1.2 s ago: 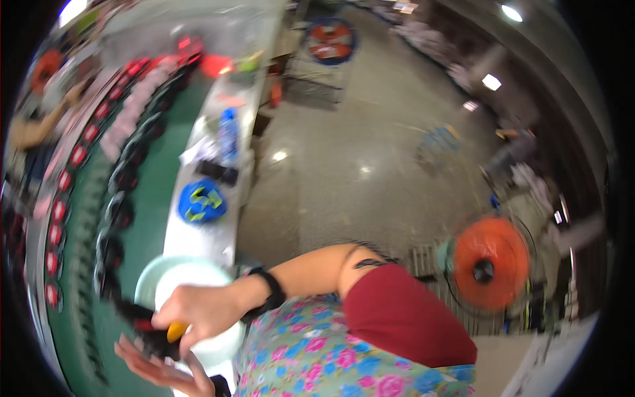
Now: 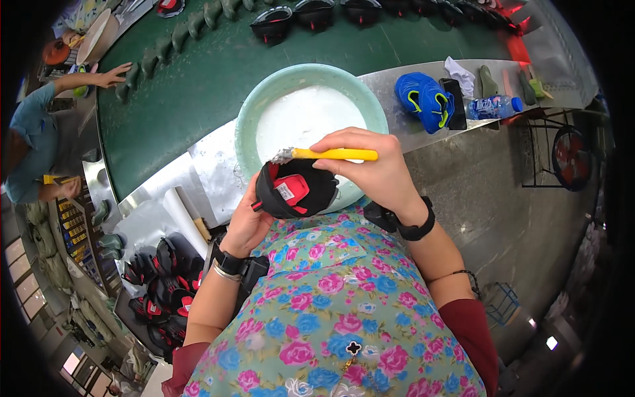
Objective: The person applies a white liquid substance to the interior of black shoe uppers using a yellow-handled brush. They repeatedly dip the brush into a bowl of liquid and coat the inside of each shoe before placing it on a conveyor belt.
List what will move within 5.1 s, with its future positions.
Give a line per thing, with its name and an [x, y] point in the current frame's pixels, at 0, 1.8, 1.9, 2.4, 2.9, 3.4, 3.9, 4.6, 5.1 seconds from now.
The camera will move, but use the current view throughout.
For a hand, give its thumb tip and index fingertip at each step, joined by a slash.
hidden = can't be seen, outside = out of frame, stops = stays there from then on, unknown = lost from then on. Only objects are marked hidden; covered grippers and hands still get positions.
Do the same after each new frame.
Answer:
yellow-handled brush: [325, 154] [394, 137] [394, 137] hidden hidden hidden [392, 130] [386, 141] [309, 143]
black and red shoe upper: [296, 189] [249, 39] [251, 40] [272, 27] stops
black and red shoe upper: hidden hidden hidden [184, 247] [184, 192] [182, 165] [182, 165] [182, 165] [210, 126]
black and red shoe upper: hidden hidden hidden [170, 253] [169, 203] [138, 153] stops
black and red shoe upper: hidden hidden hidden hidden [169, 285] [169, 285] [169, 285] [129, 202] [134, 197]
left hand: [270, 191]/[272, 164] [248, 57]/[236, 47] [251, 59]/[240, 48] [162, 252]/[153, 251] [189, 216]/[153, 214] [219, 288]/[186, 280] [204, 267]/[195, 265] [144, 178]/[140, 178] [182, 135]/[178, 129]
right hand: [329, 161]/[328, 145] [396, 129]/[400, 132] [397, 128]/[401, 131] [383, 74]/[379, 94] [363, 86]/[364, 114] [372, 87]/[370, 108] [382, 99]/[378, 117] [390, 95]/[386, 123] [287, 141]/[286, 128]

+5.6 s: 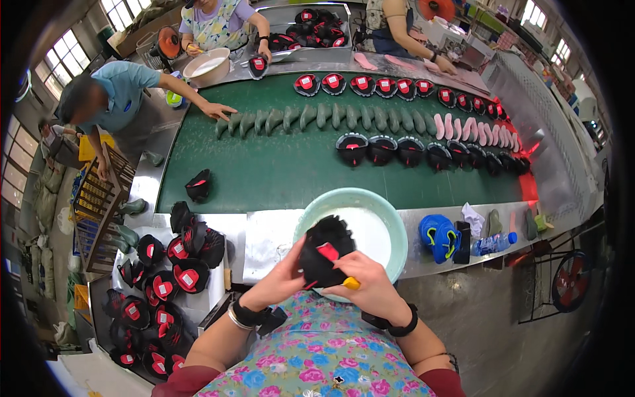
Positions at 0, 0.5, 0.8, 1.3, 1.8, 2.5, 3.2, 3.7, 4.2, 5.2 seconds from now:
yellow-handled brush: [350, 283] [386, 256] [367, 254] [373, 249] [384, 257] [403, 257] [408, 247] [350, 249] [334, 296] [361, 256]
black and red shoe upper: [326, 252] [293, 328] [302, 288] [326, 265] [323, 250] [315, 198] [342, 144] stops
black and red shoe upper: [199, 186] [199, 186] [199, 186] [199, 186] [199, 186] [199, 186] [209, 193] [319, 195] [306, 267] [314, 257]
left hand: [312, 274]/[312, 233] [289, 328]/[301, 314] [290, 290]/[293, 266] [311, 264]/[314, 244] [304, 250]/[312, 238] [291, 200]/[303, 195] [201, 191]/[182, 185] [303, 197]/[299, 181] [296, 283]/[301, 242] [299, 260]/[302, 239]
right hand: [330, 291]/[334, 266] [382, 250]/[384, 252] [363, 256]/[367, 251] [370, 248]/[375, 245] [379, 254]/[384, 255] [402, 253]/[404, 255] [414, 229]/[408, 238] [335, 242]/[336, 221] [314, 301]/[312, 280] [355, 252]/[360, 255]

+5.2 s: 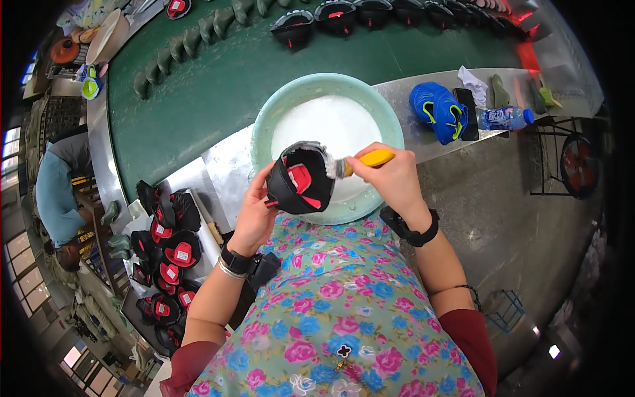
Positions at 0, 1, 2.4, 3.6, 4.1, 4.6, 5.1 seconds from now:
yellow-handled brush: [359, 162] [372, 166] [357, 158] [341, 155] [347, 154] [358, 162] [349, 150]
black and red shoe upper: [301, 179] [284, 174] [278, 34] stops
black and red shoe upper: [149, 197] [149, 197] [173, 144] [277, 233] [292, 186] [283, 165] [300, 201]
left hand: [284, 189]/[278, 160] [260, 162]/[272, 154] [177, 153]/[175, 149] [263, 235]/[262, 208] [272, 191]/[269, 164] [265, 176]/[262, 151] [287, 190]/[301, 193]
right hand: [351, 159]/[358, 160] [365, 162]/[373, 161] [324, 155]/[322, 137] [339, 160]/[343, 152] [340, 155]/[346, 148] [350, 157]/[359, 156] [340, 156]/[343, 148]

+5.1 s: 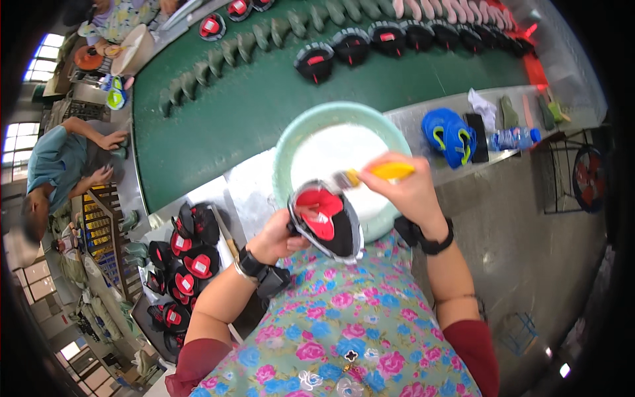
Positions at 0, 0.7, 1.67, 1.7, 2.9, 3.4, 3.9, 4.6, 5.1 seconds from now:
yellow-handled brush: [373, 175] [404, 168] [376, 190] [363, 201] [357, 183] [336, 197] [359, 222] [359, 197] [381, 165]
black and red shoe upper: [325, 220] [281, 62] stops
black and red shoe upper: [189, 220] [189, 220] [168, 167] [184, 162] [279, 245] [304, 227] [290, 209] [286, 222] [260, 77]
black and red shoe upper: [205, 224] [205, 224] [199, 200] [199, 179] stops
left hand: [313, 210]/[326, 213] [277, 109]/[276, 103] [176, 185]/[179, 182] [194, 179]/[202, 171] [277, 260]/[273, 230] [294, 239]/[296, 211] [283, 227]/[276, 195] [272, 206]/[290, 204] [268, 101]/[260, 93]
right hand: [365, 179]/[368, 172] [407, 162]/[411, 164] [349, 192]/[351, 178] [336, 201]/[336, 181] [352, 187]/[356, 178] [336, 208]/[334, 191] [350, 221]/[360, 219] [353, 196]/[359, 192] [381, 162]/[385, 161]

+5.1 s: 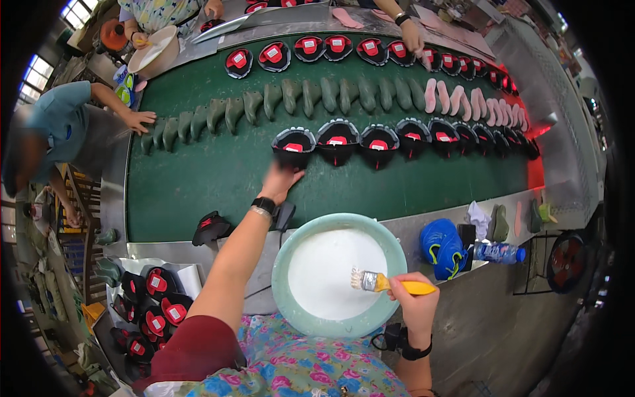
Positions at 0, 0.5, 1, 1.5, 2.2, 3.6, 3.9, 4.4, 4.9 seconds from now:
yellow-handled brush: [392, 284] [383, 292] [361, 342] [337, 358] [350, 297] [344, 311] [378, 293] [382, 281] [380, 303]
black and red shoe upper: [211, 229] [223, 236] [314, 321] [290, 354] [287, 315] [287, 312] [245, 179] [275, 156] [300, 139]
left hand: [291, 170]/[284, 156] [223, 233]/[212, 220] [294, 328]/[327, 339] [274, 356]/[290, 342] [269, 324]/[270, 299] [271, 295]/[285, 296] [235, 199]/[226, 178] [231, 234]/[236, 220] [153, 274]/[146, 281]
right hand: [393, 282]/[396, 281] [374, 277]/[370, 283] [326, 361]/[326, 331] [321, 364]/[322, 353] [341, 303]/[345, 294] [337, 311]/[341, 308] [377, 290]/[381, 288] [389, 276]/[387, 279] [378, 281]/[371, 289]

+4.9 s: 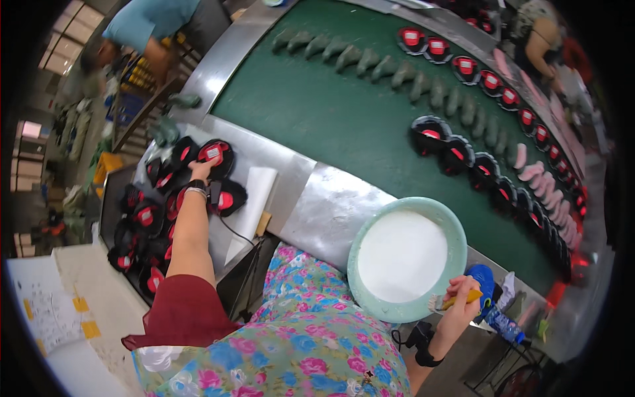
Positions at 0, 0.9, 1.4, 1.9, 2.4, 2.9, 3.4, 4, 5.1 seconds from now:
yellow-handled brush: [456, 300] [457, 317] [434, 288] [423, 280] [415, 294] [441, 293] [433, 302] [450, 284] [398, 282]
black and red shoe upper: [214, 158] [450, 293] [339, 335] [377, 288] [406, 282] [400, 278] [404, 244] [419, 169] [419, 169]
black and red shoe upper: [228, 198] [228, 198] [228, 198] [228, 198] [228, 198] [228, 198] [228, 198] [228, 198] [390, 261]
left hand: [215, 159]/[200, 161] [387, 268]/[412, 244] [316, 316]/[332, 313] [340, 261]/[351, 240] [356, 255]/[371, 230] [355, 235]/[369, 245] [354, 209]/[362, 205] [347, 151]/[352, 143] [402, 214]/[410, 201]
right hand: [467, 281]/[455, 285] [421, 305]/[437, 289] [435, 279]/[441, 276] [415, 285]/[423, 277] [412, 291]/[415, 293] [434, 290]/[440, 286] [435, 298]/[436, 301] [456, 284]/[455, 282] [386, 279]/[397, 259]

